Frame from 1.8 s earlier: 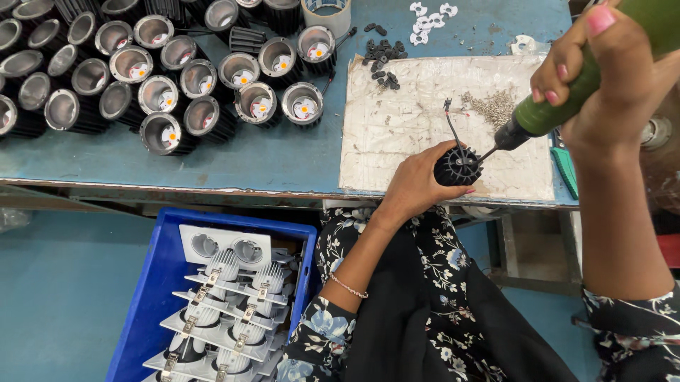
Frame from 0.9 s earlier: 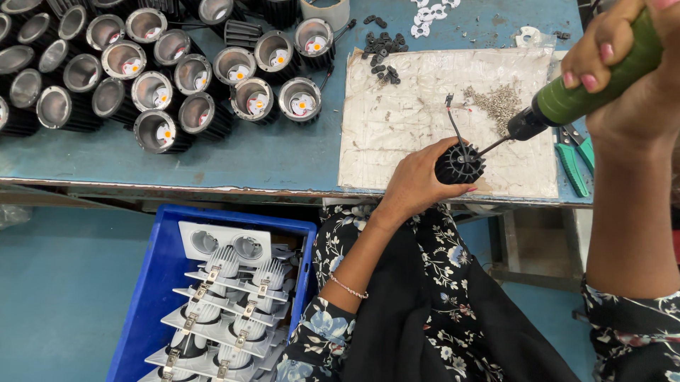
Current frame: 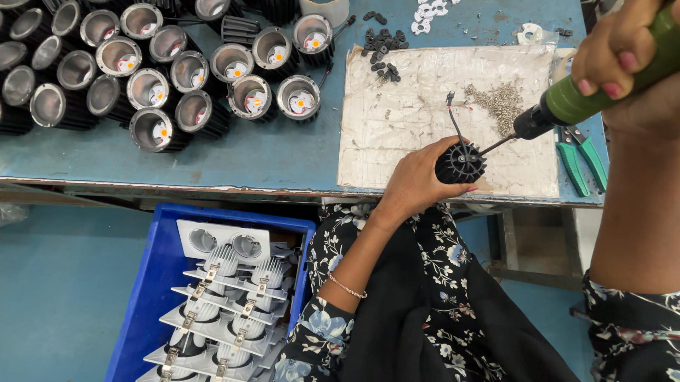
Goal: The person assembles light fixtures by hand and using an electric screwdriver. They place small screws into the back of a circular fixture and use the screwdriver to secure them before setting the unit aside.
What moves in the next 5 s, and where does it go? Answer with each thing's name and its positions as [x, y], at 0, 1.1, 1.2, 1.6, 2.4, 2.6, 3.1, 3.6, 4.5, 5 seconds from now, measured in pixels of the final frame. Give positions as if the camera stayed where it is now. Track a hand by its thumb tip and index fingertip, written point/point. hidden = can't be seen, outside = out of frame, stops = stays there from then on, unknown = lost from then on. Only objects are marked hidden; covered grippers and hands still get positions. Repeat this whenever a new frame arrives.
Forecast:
black finned light fixture: [461, 166] [460, 165] [461, 164] [462, 163] [482, 180] [474, 176] [469, 178] stops
green electric screwdriver: [600, 85] [597, 86] [591, 84] [593, 76] [656, 129] [655, 133] [636, 109] [641, 107] [656, 102] [601, 100]
left hand: [474, 189]/[458, 138] [474, 190]/[458, 137] [473, 189]/[460, 140] [476, 188]/[461, 138] [503, 192]/[478, 177] [499, 196]/[472, 160] [487, 202]/[461, 141] [479, 200]/[472, 162] [484, 198]/[453, 141] [486, 198]/[456, 157]
right hand: outside/[647, 80] [665, 25]/[640, 37] [656, 29]/[632, 31] [665, 20]/[633, 62] outside outside/[676, 121] outside/[666, 88] [650, 14]/[611, 20] outside/[664, 67] [673, 48]/[601, 85]

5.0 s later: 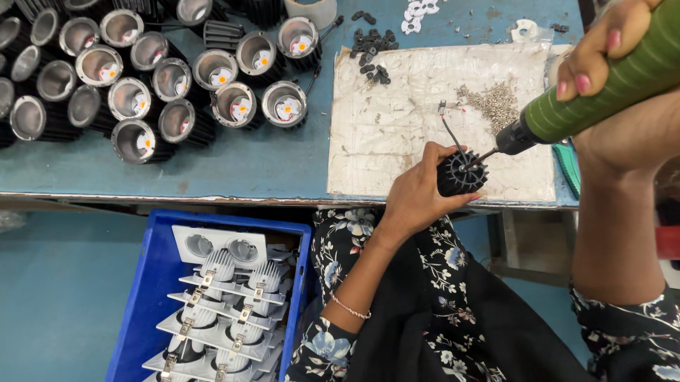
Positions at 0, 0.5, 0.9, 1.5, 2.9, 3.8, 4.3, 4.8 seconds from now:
green electric screwdriver: [595, 93] [584, 100] [566, 107] [580, 102] [589, 90] [655, 87] [594, 90] [581, 97]
left hand: [479, 196]/[448, 153] [479, 195]/[448, 151] [479, 193]/[445, 151] [480, 193]/[446, 152] [479, 191]/[445, 148] [478, 170]/[444, 150] [478, 193]/[448, 149] [478, 194]/[447, 149]
right hand: [673, 36]/[595, 77] [642, 33]/[597, 83] [620, 31]/[599, 89] [621, 34]/[603, 90] [628, 24]/[613, 76] outside [633, 43]/[625, 87] [619, 52]/[615, 94]

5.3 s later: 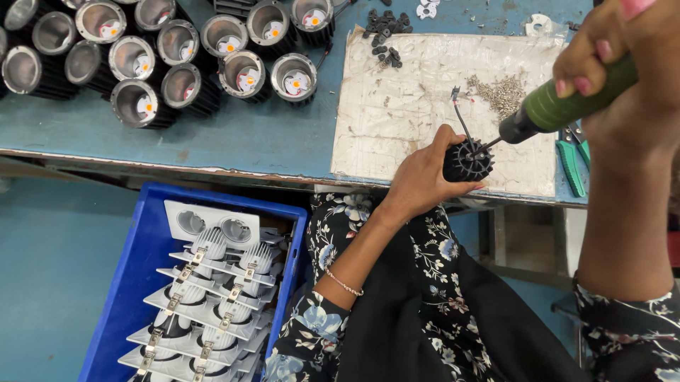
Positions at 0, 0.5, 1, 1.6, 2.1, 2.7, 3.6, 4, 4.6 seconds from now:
black finned light fixture: [467, 162] [467, 162] [466, 163] [464, 160] [422, 135] [40, 129] outside outside outside
green electric screwdriver: [582, 88] [619, 87] [614, 89] [596, 88] hidden hidden outside stops
left hand: [482, 187]/[453, 141] [481, 187]/[453, 139] [480, 187]/[452, 140] [480, 185]/[452, 137] [446, 152]/[415, 108] [12, 131]/[8, 119] [149, 7]/outside outside [420, 136]/[422, 129]
right hand: [632, 44]/[628, 86] [671, 46]/[663, 81] [671, 48]/[667, 78] [647, 36]/[640, 79] [609, 94]/[601, 99] [501, 148]/[496, 144] [478, 161]/[490, 142] [478, 156]/[487, 140] outside

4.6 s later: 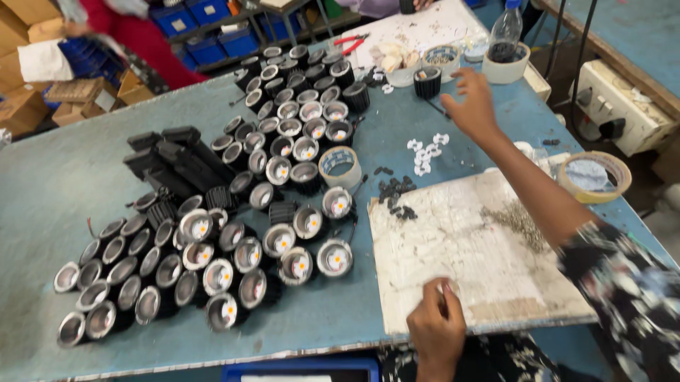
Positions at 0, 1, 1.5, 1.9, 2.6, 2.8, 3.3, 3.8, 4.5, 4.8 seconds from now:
black finned light fixture: [427, 83] [517, 246] [488, 284] [493, 287] [495, 320] [521, 351] [538, 362] [533, 344] [528, 333] [529, 333]
left hand: [447, 287]/[446, 280] [450, 295]/[451, 288] [414, 233]/[390, 217] [410, 206]/[399, 200] [535, 360]/[492, 293] [546, 373]/[511, 315] outside/[523, 326] outside/[515, 314] [557, 368]/[513, 304] [559, 371]/[515, 302]
right hand: [443, 96]/[454, 73] [562, 274]/[563, 243] [515, 299]/[514, 283] [520, 298]/[517, 283] [543, 341]/[548, 298] outside/[557, 360] outside/[541, 364] [551, 342]/[543, 323] [542, 348]/[528, 320] [541, 339]/[532, 309]

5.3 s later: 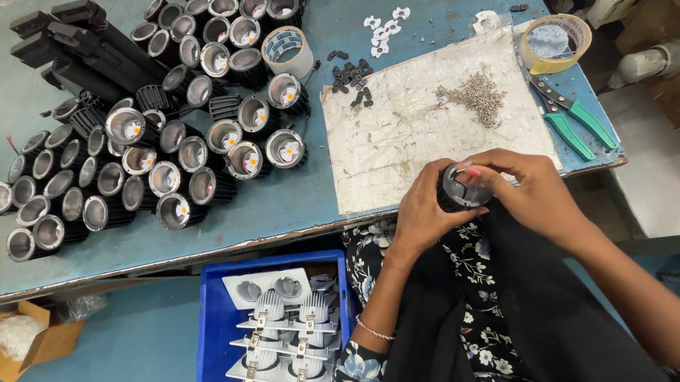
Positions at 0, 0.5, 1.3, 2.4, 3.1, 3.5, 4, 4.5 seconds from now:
black finned light fixture: [464, 188] [458, 173] [452, 176] [444, 167] [441, 148] [441, 146] stops
thin paste applicator stick: hidden hidden hidden hidden hidden hidden [567, 38] [571, 24]
left hand: [486, 211]/[453, 164] [478, 199]/[447, 154] [443, 163]/[442, 155] [438, 154]/[438, 148] [437, 147]/[438, 142] [433, 145]/[435, 139] [436, 142]/[438, 136] [434, 139]/[436, 134]
right hand: [476, 173]/[466, 168] [472, 154]/[478, 147] [457, 161]/[455, 143] [440, 197]/[458, 133] [450, 138]/[446, 127] [500, 106]/[494, 92] [575, 48]/[576, 39] [582, 25]/[577, 20]

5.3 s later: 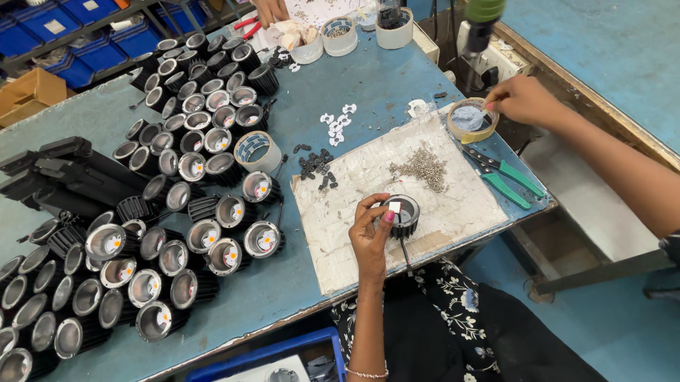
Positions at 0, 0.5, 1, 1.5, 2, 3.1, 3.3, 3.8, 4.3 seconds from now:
thin paste applicator stick: [481, 112] [482, 117] [491, 111] [429, 180] [408, 204] [408, 201] [410, 204] [413, 210] [412, 203]
right hand: [490, 108]/[487, 103] [496, 107]/[497, 106] [503, 100]/[503, 99] [451, 179]/[442, 171] [427, 207]/[416, 197] [424, 201]/[417, 191] [430, 204]/[420, 197] [438, 212]/[423, 208] [433, 203]/[421, 196]

